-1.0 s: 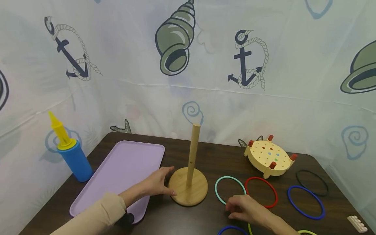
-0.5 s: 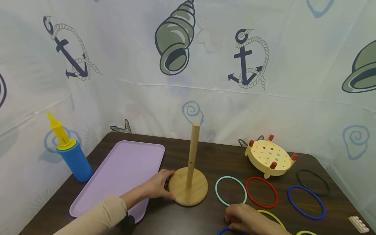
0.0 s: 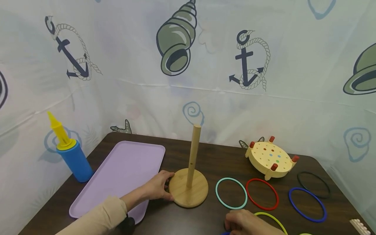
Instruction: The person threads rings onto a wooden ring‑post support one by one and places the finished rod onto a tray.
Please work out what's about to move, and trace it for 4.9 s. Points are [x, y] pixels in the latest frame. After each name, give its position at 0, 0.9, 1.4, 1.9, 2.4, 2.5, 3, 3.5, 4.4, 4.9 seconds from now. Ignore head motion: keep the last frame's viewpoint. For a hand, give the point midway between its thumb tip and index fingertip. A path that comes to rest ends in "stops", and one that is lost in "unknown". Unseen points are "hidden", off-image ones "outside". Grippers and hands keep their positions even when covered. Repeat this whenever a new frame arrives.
blue plastic ring: [228, 234] [213, 155] [197, 144] [191, 176] [188, 186] stops
right hand: [223, 232] [223, 145] [208, 138] [200, 168] [196, 176] [195, 176] [195, 178] [194, 177] [200, 177] [220, 180]

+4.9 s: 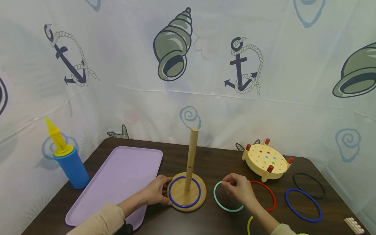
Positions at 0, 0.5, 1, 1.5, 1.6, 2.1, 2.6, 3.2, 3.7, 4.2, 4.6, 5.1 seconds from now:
yellow plastic ring: [266, 228] [266, 228] [266, 228] [265, 229] [264, 229] [253, 225] [237, 210] [224, 174] [204, 146] [195, 146] [190, 172] [187, 187]
right hand: [217, 183] [250, 198] [265, 215] [264, 219] [264, 219] [254, 211] [242, 193] [232, 161] [217, 137] [207, 139] [199, 163] [195, 176]

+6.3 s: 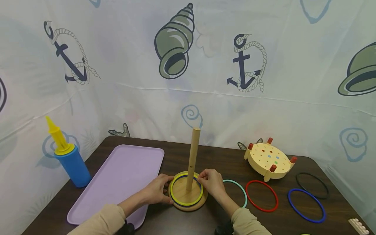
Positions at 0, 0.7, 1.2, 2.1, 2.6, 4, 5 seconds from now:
right hand: [193, 179] [193, 180] [195, 178] [230, 178] [240, 181] [225, 178] [224, 181]

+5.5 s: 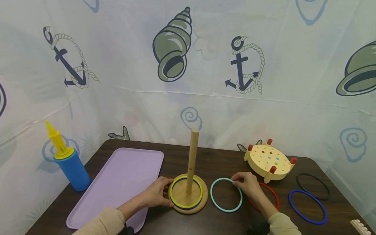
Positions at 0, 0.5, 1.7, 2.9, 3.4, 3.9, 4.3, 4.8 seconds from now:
mint green plastic ring: [226, 195] [227, 185] [199, 147] [189, 191] stops
right hand: [228, 182] [230, 172] [207, 134] [193, 177] [192, 178] [191, 179] [195, 177] [222, 177]

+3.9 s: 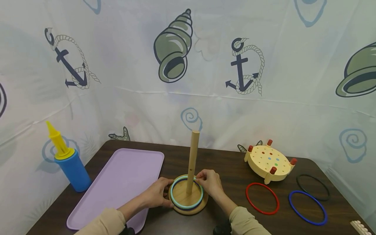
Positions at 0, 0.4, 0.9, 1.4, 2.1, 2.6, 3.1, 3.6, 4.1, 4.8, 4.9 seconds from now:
red plastic ring: [263, 198] [263, 198] [263, 198] [263, 198] [262, 198] [263, 198] [264, 203] [261, 204] [248, 184] [219, 151] [215, 149]
right hand: [192, 180] [195, 178] [222, 178] [261, 185] [268, 190] [268, 192] [268, 194] [264, 194] [251, 173] [222, 137] [218, 134]

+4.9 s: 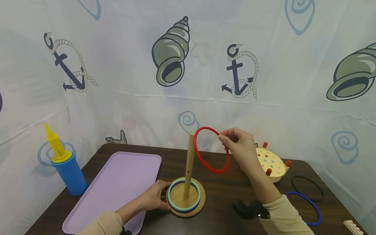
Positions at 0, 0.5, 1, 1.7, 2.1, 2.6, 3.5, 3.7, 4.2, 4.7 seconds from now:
red plastic ring: [211, 149] [197, 151] [193, 173] [186, 192] stops
right hand: [214, 136] [201, 139] [196, 162] [191, 180] [189, 180] [189, 180] [212, 181] [228, 187] [277, 217] [291, 232]

